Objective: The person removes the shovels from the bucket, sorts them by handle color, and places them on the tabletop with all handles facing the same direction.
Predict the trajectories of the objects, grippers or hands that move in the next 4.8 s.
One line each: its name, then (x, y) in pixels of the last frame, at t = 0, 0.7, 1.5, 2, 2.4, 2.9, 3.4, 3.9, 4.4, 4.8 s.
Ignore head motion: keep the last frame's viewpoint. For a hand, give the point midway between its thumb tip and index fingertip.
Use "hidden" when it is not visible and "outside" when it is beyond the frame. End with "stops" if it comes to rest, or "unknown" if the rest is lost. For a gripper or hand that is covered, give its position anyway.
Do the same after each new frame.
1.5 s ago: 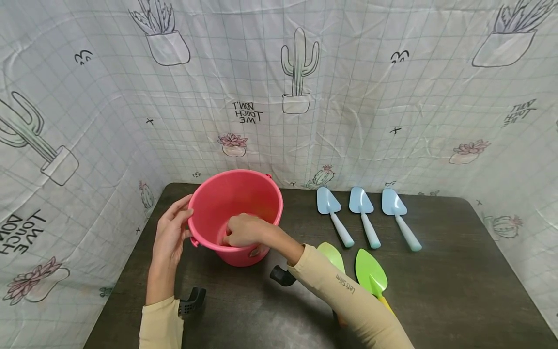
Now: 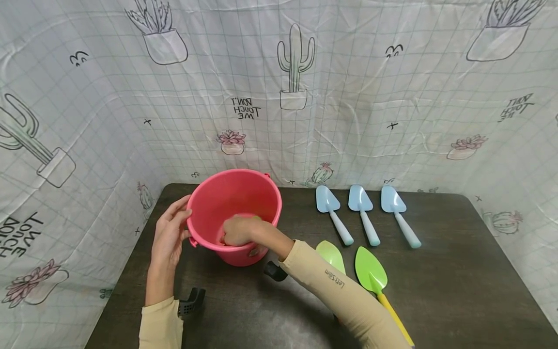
green trowel with light wooden handle: hidden hidden hidden hidden (222, 240) (227, 228) (233, 219) (235, 223) (236, 217) (240, 213)
right hand: (239, 244) (243, 242) (244, 244) (245, 242) (242, 242) (242, 230) (251, 216) (255, 214) (260, 207) (264, 204)

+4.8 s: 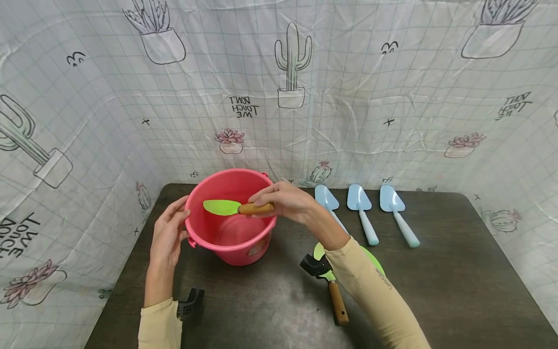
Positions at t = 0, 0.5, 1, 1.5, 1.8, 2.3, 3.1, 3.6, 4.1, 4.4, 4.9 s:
green trowel with light wooden handle: (237, 208) (243, 187) (249, 176) (261, 171) (273, 169) (290, 167) (307, 170) (314, 171) (322, 174) (330, 176) (343, 182)
right hand: (262, 200) (268, 193) (274, 188) (285, 185) (289, 186) (304, 184) (319, 186) (325, 187) (332, 191) (340, 193) (357, 196)

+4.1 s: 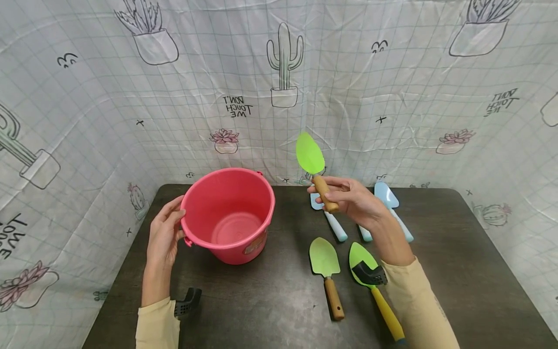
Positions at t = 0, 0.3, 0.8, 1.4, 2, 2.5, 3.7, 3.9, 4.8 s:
green trowel with light wooden handle: (316, 172) (323, 174) (337, 179) (355, 186) (366, 196) (377, 205) (398, 238) (399, 243) (404, 264)
right hand: (326, 188) (334, 190) (350, 193) (368, 199) (381, 209) (389, 219) (412, 248) (412, 253) (415, 271)

